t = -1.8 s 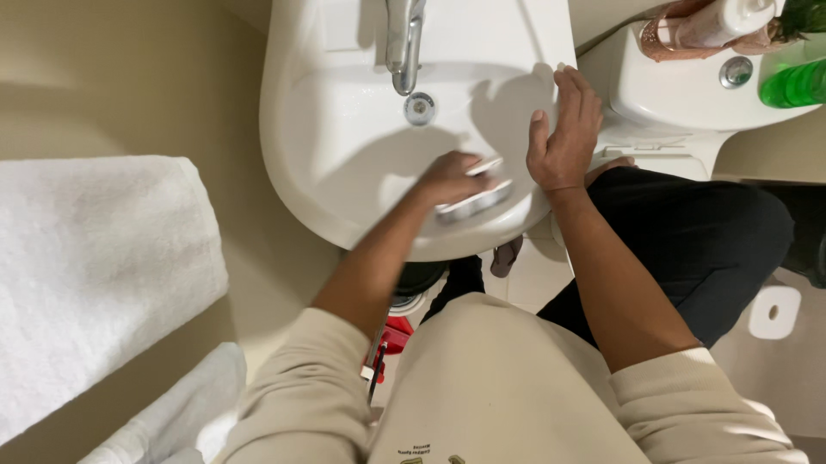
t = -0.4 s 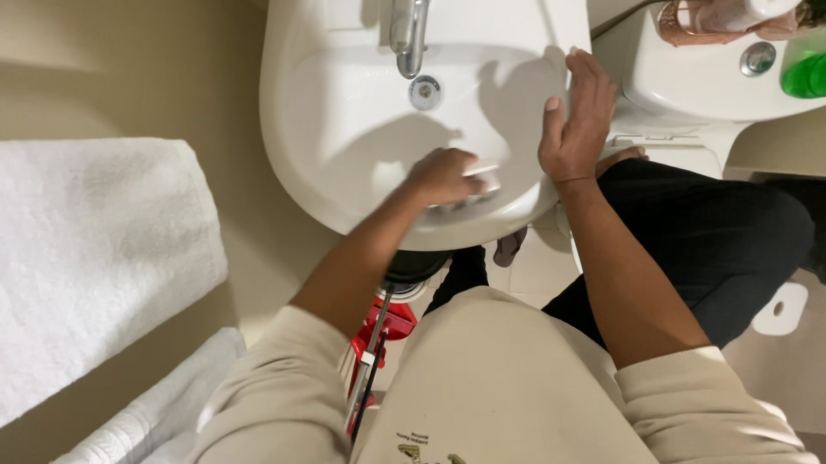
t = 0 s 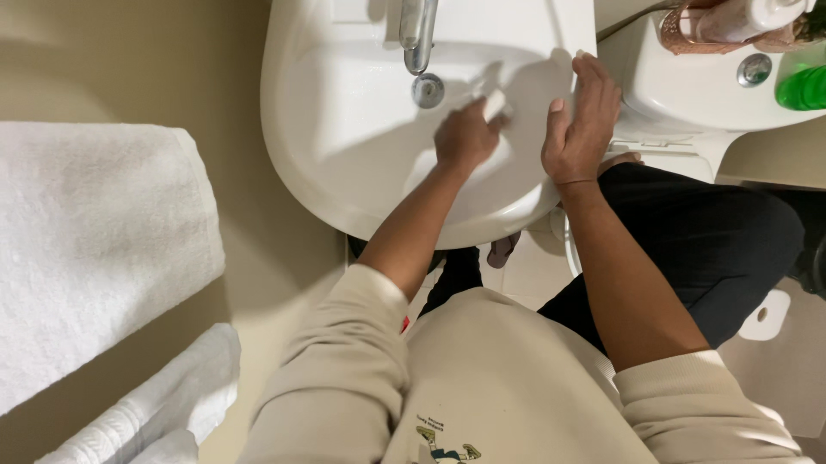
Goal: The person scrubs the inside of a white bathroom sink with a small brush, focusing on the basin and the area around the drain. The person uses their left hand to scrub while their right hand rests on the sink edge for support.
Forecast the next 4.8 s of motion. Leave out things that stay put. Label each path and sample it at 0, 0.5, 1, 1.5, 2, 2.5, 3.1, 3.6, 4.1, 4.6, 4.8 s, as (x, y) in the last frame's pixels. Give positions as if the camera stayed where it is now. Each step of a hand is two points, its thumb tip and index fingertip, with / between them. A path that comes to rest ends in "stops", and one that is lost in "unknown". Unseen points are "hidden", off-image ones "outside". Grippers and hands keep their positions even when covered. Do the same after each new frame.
small white scrub brush: (490, 111) (506, 118) (399, 123) (507, 148) (398, 190) (360, 182) (381, 200) (507, 127) (459, 110) (348, 74) (431, 101)
left hand: (505, 113)/(486, 107) (514, 122)/(499, 122) (402, 140)/(410, 125) (529, 144)/(516, 146) (419, 186)/(410, 157) (380, 187)/(370, 158) (404, 196)/(398, 184) (515, 130)/(498, 131) (469, 120)/(461, 112) (347, 97)/(354, 82) (443, 116)/(433, 104)

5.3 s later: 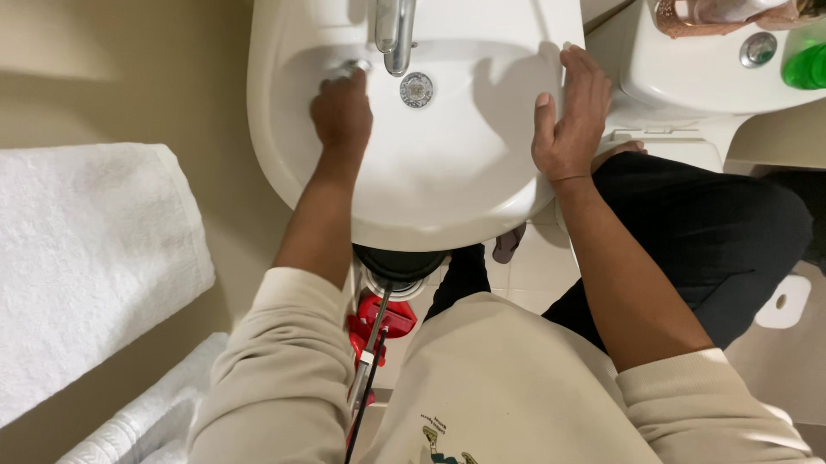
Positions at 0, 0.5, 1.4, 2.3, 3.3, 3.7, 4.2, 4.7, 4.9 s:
small white scrub brush: (351, 71) (480, 118) (435, 142) (419, 190) (484, 153) (354, 112) (487, 110) (298, 79) (310, 73)
left hand: (356, 95)/(354, 71) (486, 126)/(474, 120) (437, 147)/(437, 134) (423, 178)/(420, 169) (498, 153)/(489, 143) (362, 135)/(363, 137) (501, 117)/(490, 110) (327, 99)/(333, 106) (331, 90)/(342, 103)
right hand: (548, 94)/(561, 53) (548, 90)/(562, 49) (544, 91)/(559, 50) (541, 91)/(558, 51) (542, 93)/(547, 83) (544, 92)/(551, 72) stops

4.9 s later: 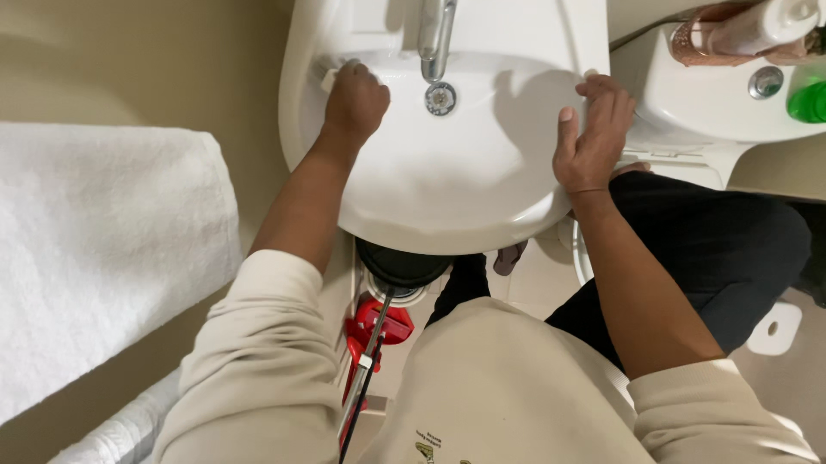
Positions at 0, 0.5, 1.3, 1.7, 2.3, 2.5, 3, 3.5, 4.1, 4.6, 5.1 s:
small white scrub brush: (336, 77) (405, 193) (458, 138) (372, 104) (508, 99) (471, 89) (461, 84) (385, 81) (410, 78) (384, 43) (406, 83)
left hand: (354, 95)/(364, 108) (399, 202)/(394, 198) (460, 150)/(456, 143) (379, 130)/(378, 128) (517, 105)/(502, 115) (482, 88)/(472, 90) (457, 98)/(459, 88) (383, 109)/(392, 89) (415, 88)/(416, 73) (399, 40)/(378, 35) (429, 81)/(418, 83)

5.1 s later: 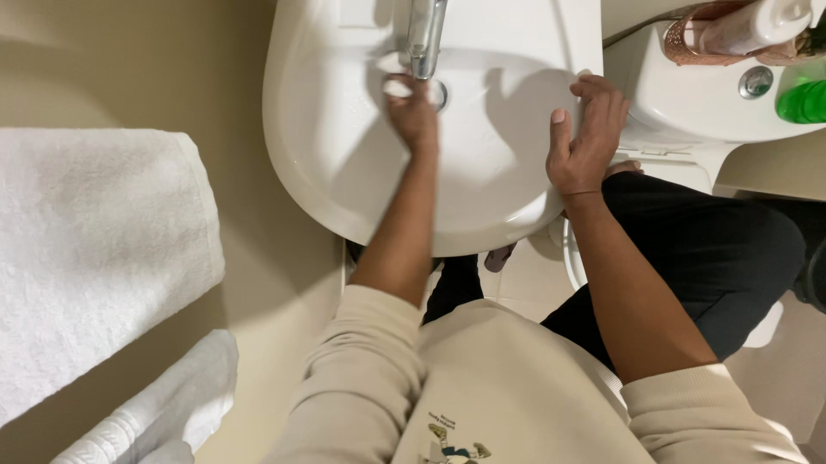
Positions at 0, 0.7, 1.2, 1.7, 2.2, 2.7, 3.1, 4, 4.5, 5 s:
small white scrub brush: (398, 77) (371, 65) (478, 88) (391, 84) (367, 71) (491, 148) (430, 150) (486, 104) (478, 120) (394, 112)
left hand: (421, 76)/(409, 77) (345, 94)/(360, 85) (479, 98)/(496, 87) (411, 86)/(415, 76) (390, 81)/(399, 76) (488, 151)/(485, 133) (429, 149)/(428, 130) (497, 116)/(485, 110) (480, 138)/(471, 125) (406, 133)/(399, 118)
right hand: (563, 111)/(572, 90) (571, 108)/(575, 88) (568, 108)/(573, 90) (565, 112)/(571, 92) (565, 112)/(572, 91) (568, 108)/(575, 88) (561, 107)/(574, 89) (540, 98)/(548, 78) (555, 111)/(568, 89) (562, 105)/(574, 88)

